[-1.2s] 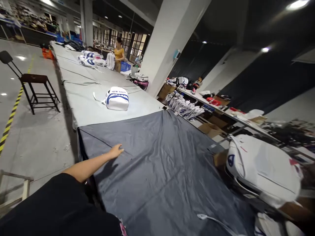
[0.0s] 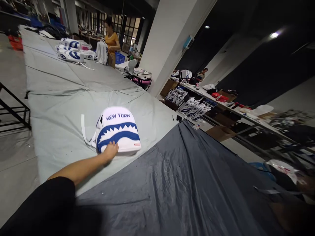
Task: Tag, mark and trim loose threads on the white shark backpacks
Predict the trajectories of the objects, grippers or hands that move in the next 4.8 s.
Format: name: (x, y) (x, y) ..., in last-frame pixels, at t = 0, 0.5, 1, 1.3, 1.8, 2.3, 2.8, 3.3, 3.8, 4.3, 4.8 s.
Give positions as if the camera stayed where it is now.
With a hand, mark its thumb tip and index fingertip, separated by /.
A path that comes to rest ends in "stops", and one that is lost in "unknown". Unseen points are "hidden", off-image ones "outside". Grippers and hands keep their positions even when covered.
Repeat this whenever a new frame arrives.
white shark backpack: (117, 131) hidden hidden hidden hidden hidden outside hidden hidden hidden hidden
left hand: (122, 149)/(120, 145) outside outside outside outside outside outside outside outside outside outside

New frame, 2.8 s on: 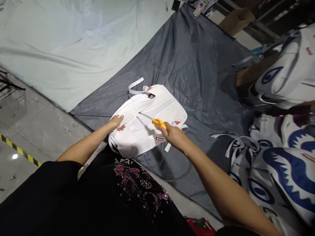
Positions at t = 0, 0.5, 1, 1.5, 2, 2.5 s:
orange air blow gun: (159, 125) (192, 136) (197, 148) (184, 163) (140, 157) (147, 157)
left hand: (123, 117)/(123, 120) (141, 158)/(149, 144) (142, 129)/(143, 129) (148, 134)/(147, 124) (127, 111)/(133, 119) (125, 109)/(137, 120)
right hand: (158, 127)/(160, 128) (188, 142)/(189, 142) (197, 151)/(194, 153) (182, 167)/(183, 167) (140, 161)/(142, 161) (143, 160)/(146, 162)

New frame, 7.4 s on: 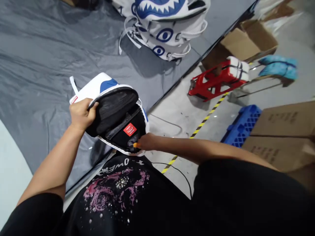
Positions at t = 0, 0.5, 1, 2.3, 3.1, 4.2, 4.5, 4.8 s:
white shark backpack: (111, 113) (110, 117) (106, 114) (103, 112) (103, 113) (107, 111) stops
orange air blow gun: (136, 145) (141, 108) (137, 129) (127, 120) hidden (129, 99) (129, 99) (124, 100)
left hand: (98, 102)/(96, 104) (98, 102)/(93, 108) (101, 100)/(98, 106) (94, 96)/(90, 103) (96, 95)/(93, 99) (132, 140)/(133, 137) (134, 137)/(132, 136) (139, 139)/(138, 137)
right hand: (134, 144)/(138, 143) (141, 113)/(145, 112) (134, 135)/(137, 133) (126, 125)/(129, 124) unknown

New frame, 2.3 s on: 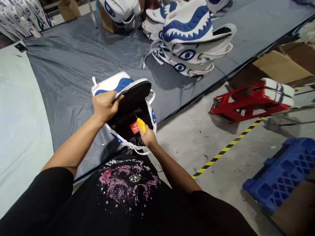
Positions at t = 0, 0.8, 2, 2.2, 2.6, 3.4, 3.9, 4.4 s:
white shark backpack: (125, 109) (124, 112) (126, 113) (128, 113) (127, 113) (120, 113) (122, 114) (119, 118)
orange air blow gun: (141, 125) hidden (146, 104) (146, 105) (142, 105) (150, 113) (163, 130) (162, 128)
left hand: (121, 96)/(115, 101) (121, 96)/(117, 100) (143, 143)/(144, 141) (145, 142)/(143, 141) (150, 144)/(149, 143) (123, 122)/(123, 108) (113, 109)/(112, 111) (114, 118)/(115, 115)

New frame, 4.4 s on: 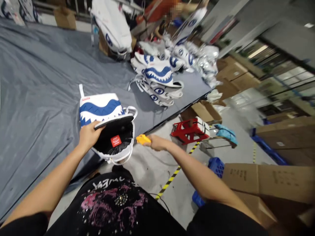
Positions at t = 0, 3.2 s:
white shark backpack: (106, 126) (176, 62)
orange air blow gun: (144, 140) (178, 122)
left hand: (104, 125)/(103, 122) (165, 75)/(159, 77)
right hand: (143, 146)/(145, 143) (179, 118)/(178, 119)

